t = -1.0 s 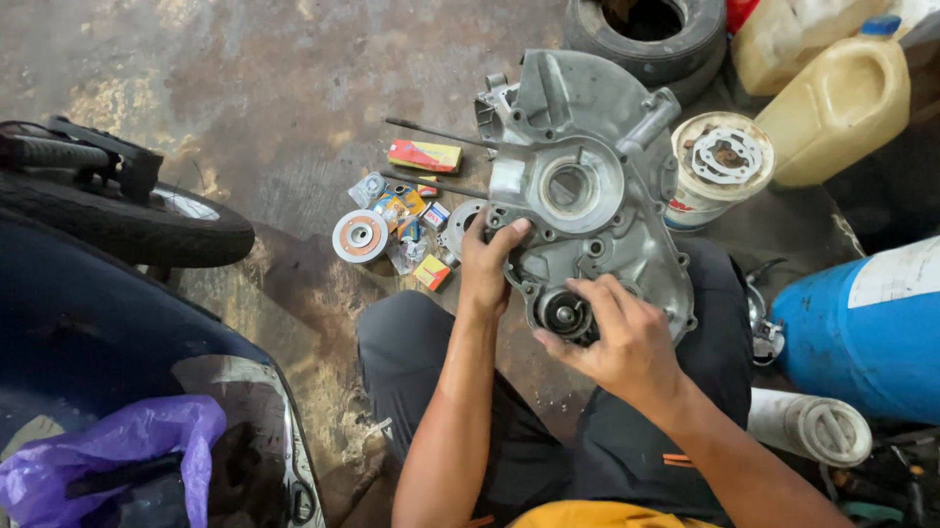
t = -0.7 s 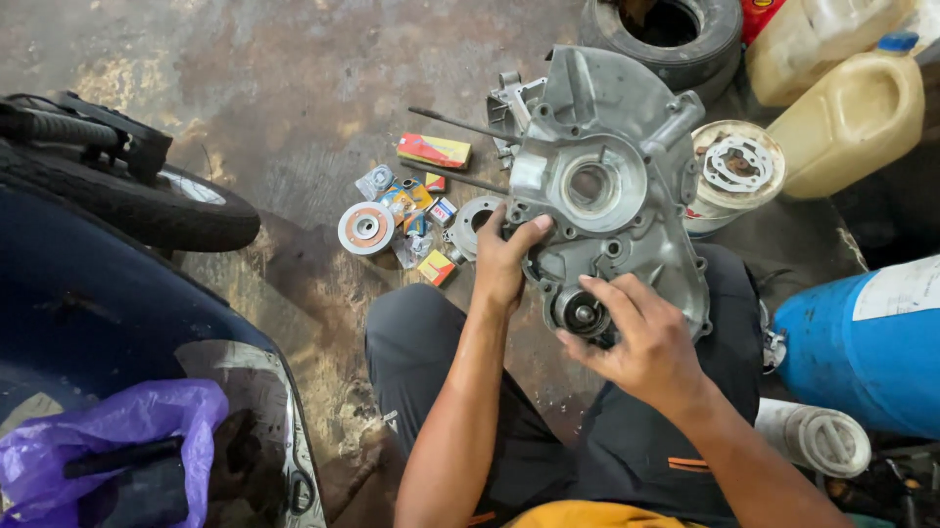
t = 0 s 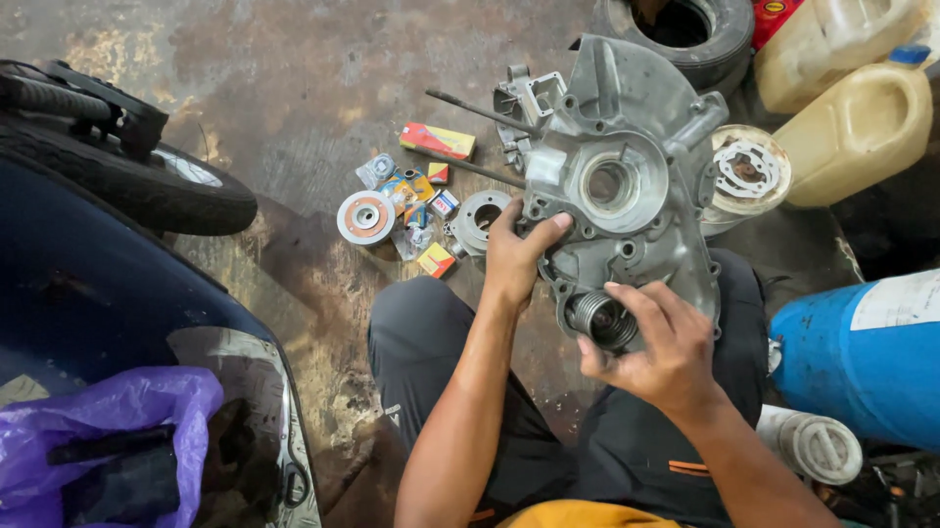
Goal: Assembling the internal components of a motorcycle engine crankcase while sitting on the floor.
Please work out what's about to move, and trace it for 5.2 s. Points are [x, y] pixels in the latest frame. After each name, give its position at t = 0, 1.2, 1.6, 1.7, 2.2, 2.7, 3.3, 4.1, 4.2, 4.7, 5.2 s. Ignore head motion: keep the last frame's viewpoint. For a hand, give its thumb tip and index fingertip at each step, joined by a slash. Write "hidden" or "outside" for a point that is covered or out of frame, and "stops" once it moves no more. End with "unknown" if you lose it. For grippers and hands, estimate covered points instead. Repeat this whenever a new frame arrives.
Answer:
grey metal crankcase half: [624, 199] [616, 207] stops
metal coil spring: [602, 318] [589, 307] [586, 299] [586, 300] [591, 298] [585, 308] [571, 313] stops
left hand: [561, 219]/[544, 208] [557, 216]/[537, 200] [543, 206]/[515, 197] [549, 204]/[516, 197] [546, 200]/[515, 197] [553, 204]/[528, 191] [557, 203]/[532, 190] [555, 206]/[531, 189] [554, 208]/[530, 193] [550, 202]/[520, 194] [547, 212]/[516, 193]
right hand: [575, 332]/[610, 285] [552, 319]/[609, 285] [541, 306]/[600, 278] [544, 299]/[597, 279] [558, 298]/[601, 276] [556, 316]/[580, 283] [549, 335]/[567, 298] [552, 326]/[575, 295] [549, 329]/[572, 298] [545, 320]/[571, 289] [575, 345]/[584, 289]

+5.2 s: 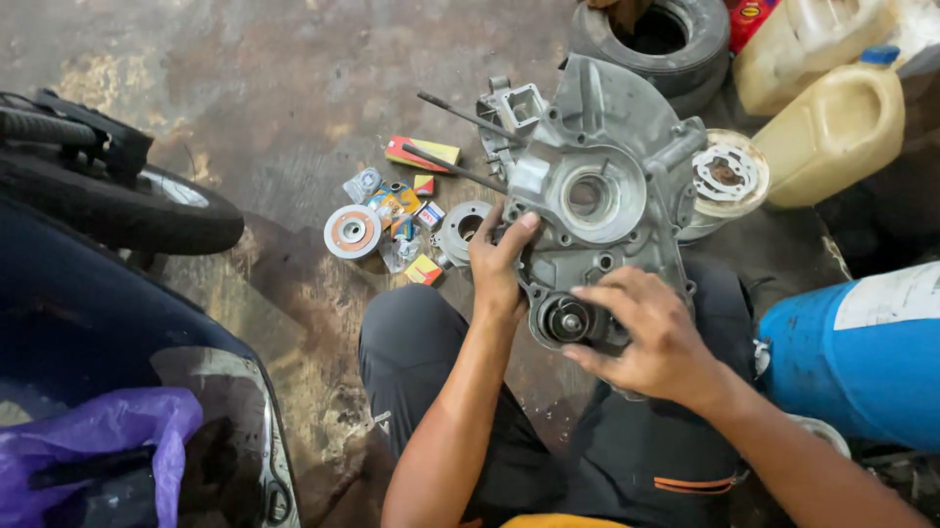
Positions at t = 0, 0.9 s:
grey metal crankcase half: [607, 216] [663, 210]
left hand: [537, 215]/[510, 198] [529, 288]/[508, 198]
right hand: [568, 347]/[575, 291] [672, 284]/[692, 298]

